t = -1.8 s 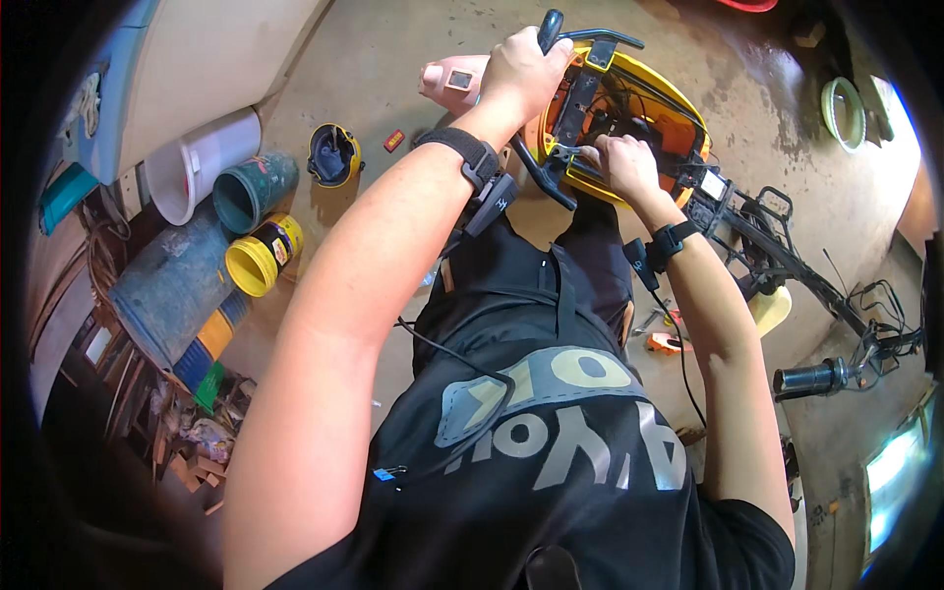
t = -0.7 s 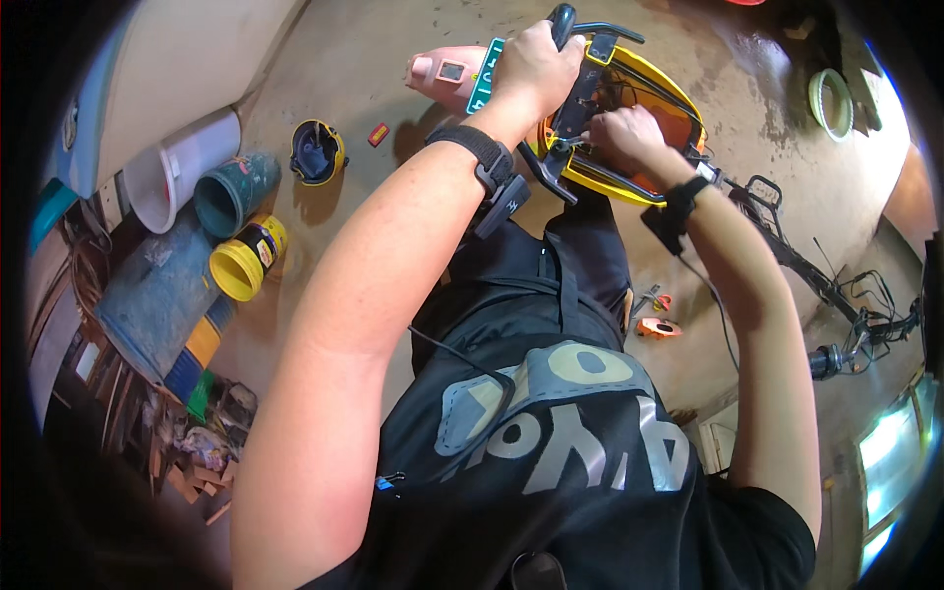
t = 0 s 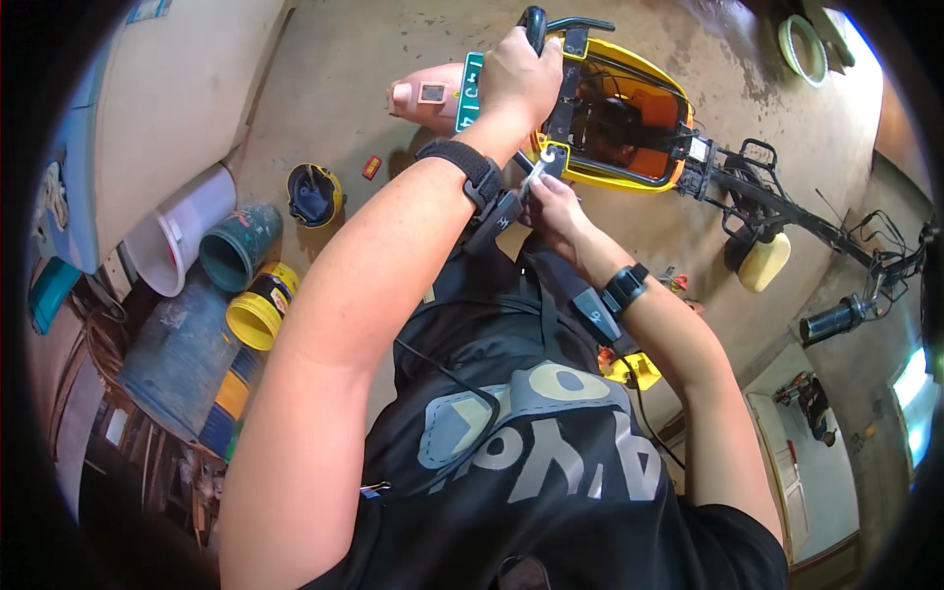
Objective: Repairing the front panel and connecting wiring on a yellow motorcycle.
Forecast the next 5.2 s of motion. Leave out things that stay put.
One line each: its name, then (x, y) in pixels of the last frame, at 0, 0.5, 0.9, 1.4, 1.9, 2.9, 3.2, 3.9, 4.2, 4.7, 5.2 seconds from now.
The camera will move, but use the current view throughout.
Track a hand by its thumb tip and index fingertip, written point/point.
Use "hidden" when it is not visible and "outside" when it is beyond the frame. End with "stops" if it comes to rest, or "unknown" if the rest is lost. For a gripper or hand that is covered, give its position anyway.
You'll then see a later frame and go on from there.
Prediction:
silver metal wrench: (535, 174) (573, 140) (562, 137) (555, 137) (569, 167) (569, 144) (566, 140) (530, 166) (561, 179) (570, 142) (574, 150)
right hand: (532, 177)/(519, 181) (576, 136)/(586, 137) (571, 135)/(568, 126) (552, 120)/(549, 115) (570, 165)/(571, 168) (574, 132)/(578, 131) (570, 131)/(569, 128) (540, 159)/(523, 161) (553, 167)/(552, 174) (576, 140)/(577, 134) (573, 149)/(577, 146)

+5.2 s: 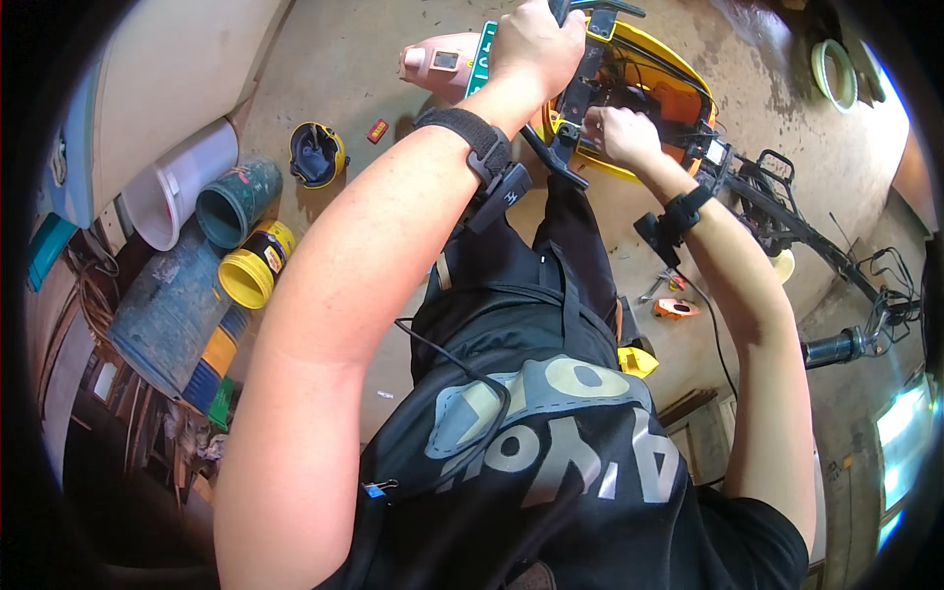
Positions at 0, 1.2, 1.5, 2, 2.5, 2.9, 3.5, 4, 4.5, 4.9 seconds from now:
silver metal wrench: (587, 133) (582, 127) (580, 123) (535, 146) (589, 136) (581, 123) (578, 120) (585, 124) (537, 156) (575, 149)
right hand: (587, 132)/(591, 129) (593, 131)/(591, 126) (586, 120)/(589, 115) (551, 134)/(527, 139) (582, 134)/(591, 133) (588, 124)/(586, 121) (591, 114)/(592, 114) (587, 132)/(597, 128) (554, 136)/(534, 143) (566, 138)/(574, 144)

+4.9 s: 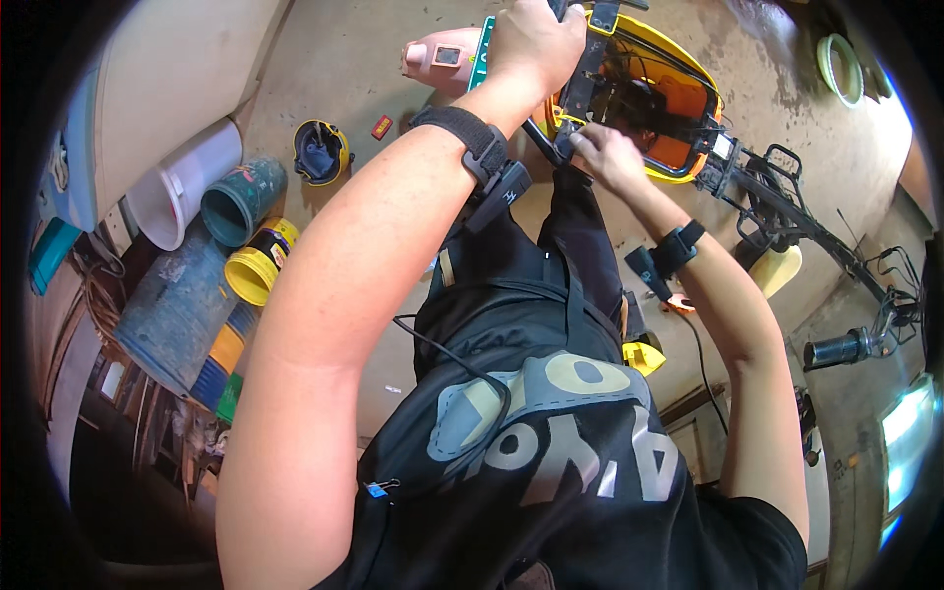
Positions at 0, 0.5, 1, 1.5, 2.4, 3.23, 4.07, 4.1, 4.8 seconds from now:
silver metal wrench: (580, 145) (588, 119) (585, 117) (573, 153) (589, 125) (592, 124) (594, 136) (594, 133) (580, 115)
right hand: (570, 134)/(579, 139) (591, 122)/(593, 117) (590, 117)/(590, 110) (569, 138)/(564, 154) (591, 126)/(593, 120) (591, 128)/(593, 123) (590, 134)/(594, 133) (591, 133)/(596, 130) (588, 106)/(589, 107)

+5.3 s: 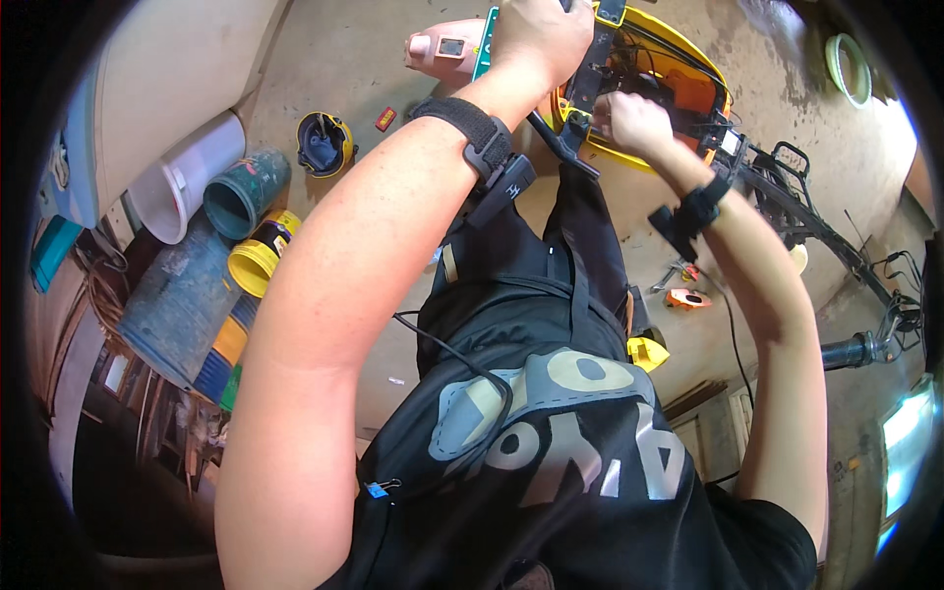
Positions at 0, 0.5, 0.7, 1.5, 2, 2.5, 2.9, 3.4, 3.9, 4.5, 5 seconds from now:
silver metal wrench: (593, 118) (568, 164) (598, 129) (586, 107) (575, 158) (590, 136) (591, 117) (588, 107) (595, 120) (580, 149) (592, 116)
right hand: (594, 123)/(599, 118) (563, 138)/(554, 156) (592, 129)/(601, 128) (592, 99)/(595, 96) (573, 127)/(563, 146) (580, 128)/(586, 134) (595, 120)/(596, 116) (591, 101)/(596, 96) (590, 119)/(603, 116) (575, 135)/(569, 153) (595, 117)/(598, 111)

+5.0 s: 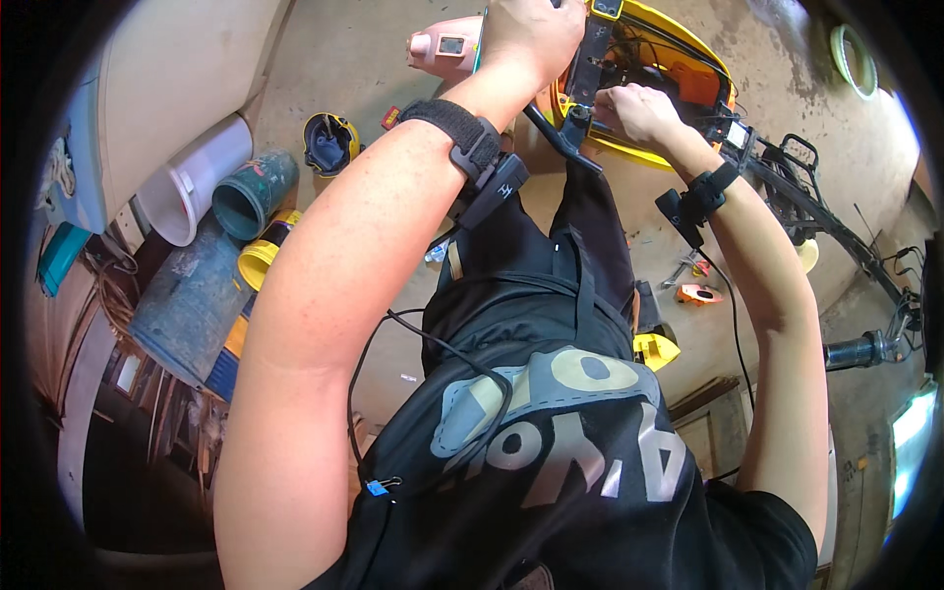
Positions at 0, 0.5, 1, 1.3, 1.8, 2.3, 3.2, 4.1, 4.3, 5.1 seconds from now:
silver metal wrench: (594, 111) (598, 115) (580, 139) (564, 133) (593, 126) (598, 111) (601, 116) stops
right hand: (597, 112)/(600, 105) (594, 115)/(610, 115) (578, 130)/(573, 147) (561, 128)/(549, 131) (586, 123)/(593, 130) (596, 112)/(609, 107) (603, 114)/(632, 124) (598, 115)/(627, 125) (598, 118)/(627, 128) (595, 120)/(627, 135)

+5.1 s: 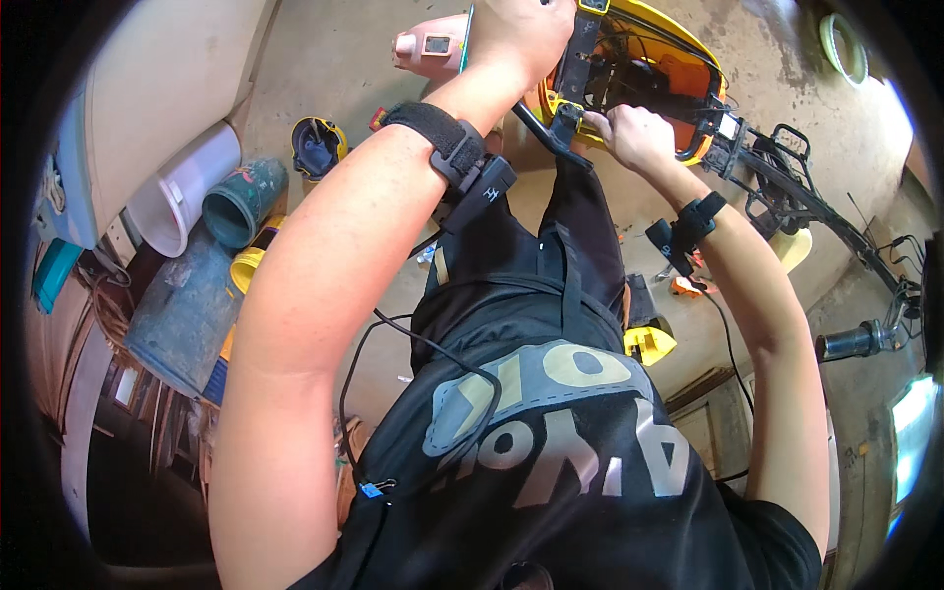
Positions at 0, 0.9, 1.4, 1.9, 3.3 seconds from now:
silver metal wrench: (588, 117) (580, 131) (576, 132) (571, 129) (592, 156)
right hand: (585, 116)/(617, 131) (578, 130)/(584, 157) (574, 131)/(569, 155) (569, 130)/(561, 155) (592, 161)/(578, 192)

